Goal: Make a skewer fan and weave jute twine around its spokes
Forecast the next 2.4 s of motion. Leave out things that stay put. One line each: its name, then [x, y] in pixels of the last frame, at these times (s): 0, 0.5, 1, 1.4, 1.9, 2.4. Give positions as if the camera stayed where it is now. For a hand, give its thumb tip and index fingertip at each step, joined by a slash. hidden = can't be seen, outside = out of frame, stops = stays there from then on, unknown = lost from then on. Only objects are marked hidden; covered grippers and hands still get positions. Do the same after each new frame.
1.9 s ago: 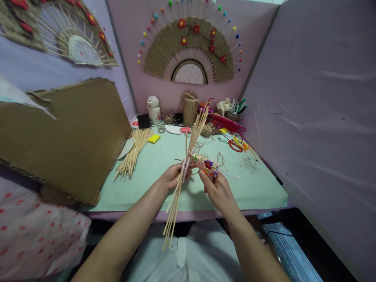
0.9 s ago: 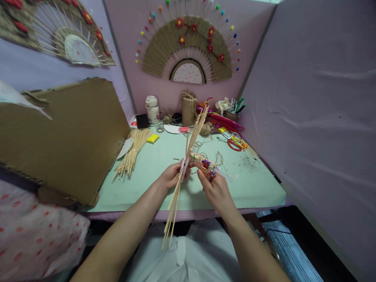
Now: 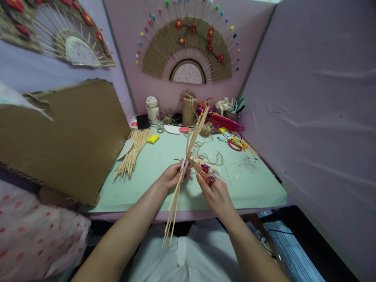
floral patterned hot glue gun: [204, 168] [204, 171] [202, 173] [201, 175] [199, 176] [198, 178]
right hand: [198, 175]/[193, 169] [198, 176]/[192, 170] [197, 179]/[191, 175] [196, 180]/[192, 182] [196, 182]/[195, 191] [195, 184]/[195, 191]

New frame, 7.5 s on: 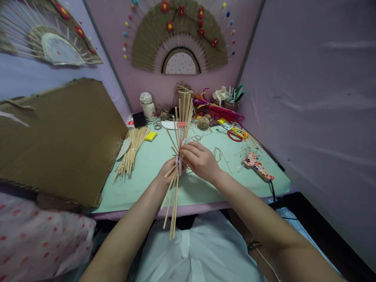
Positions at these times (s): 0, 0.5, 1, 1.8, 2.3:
right hand: [185, 157]/[177, 153] [184, 163]/[176, 158] [191, 160]/[183, 153] [184, 168]/[180, 167] [186, 173]/[179, 171]

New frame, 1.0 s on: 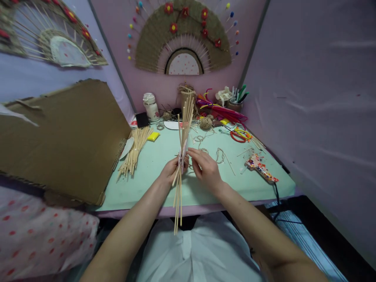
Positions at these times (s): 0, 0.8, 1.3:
right hand: [193, 161]/[185, 153] [186, 169]/[182, 168] [188, 174]/[181, 171]

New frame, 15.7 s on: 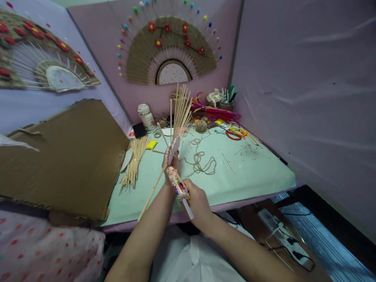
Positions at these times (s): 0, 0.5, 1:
floral patterned hot glue gun: [177, 185] [177, 185] [202, 179]
right hand: [181, 195]/[179, 191] [182, 195]/[180, 193] [204, 189]/[202, 180]

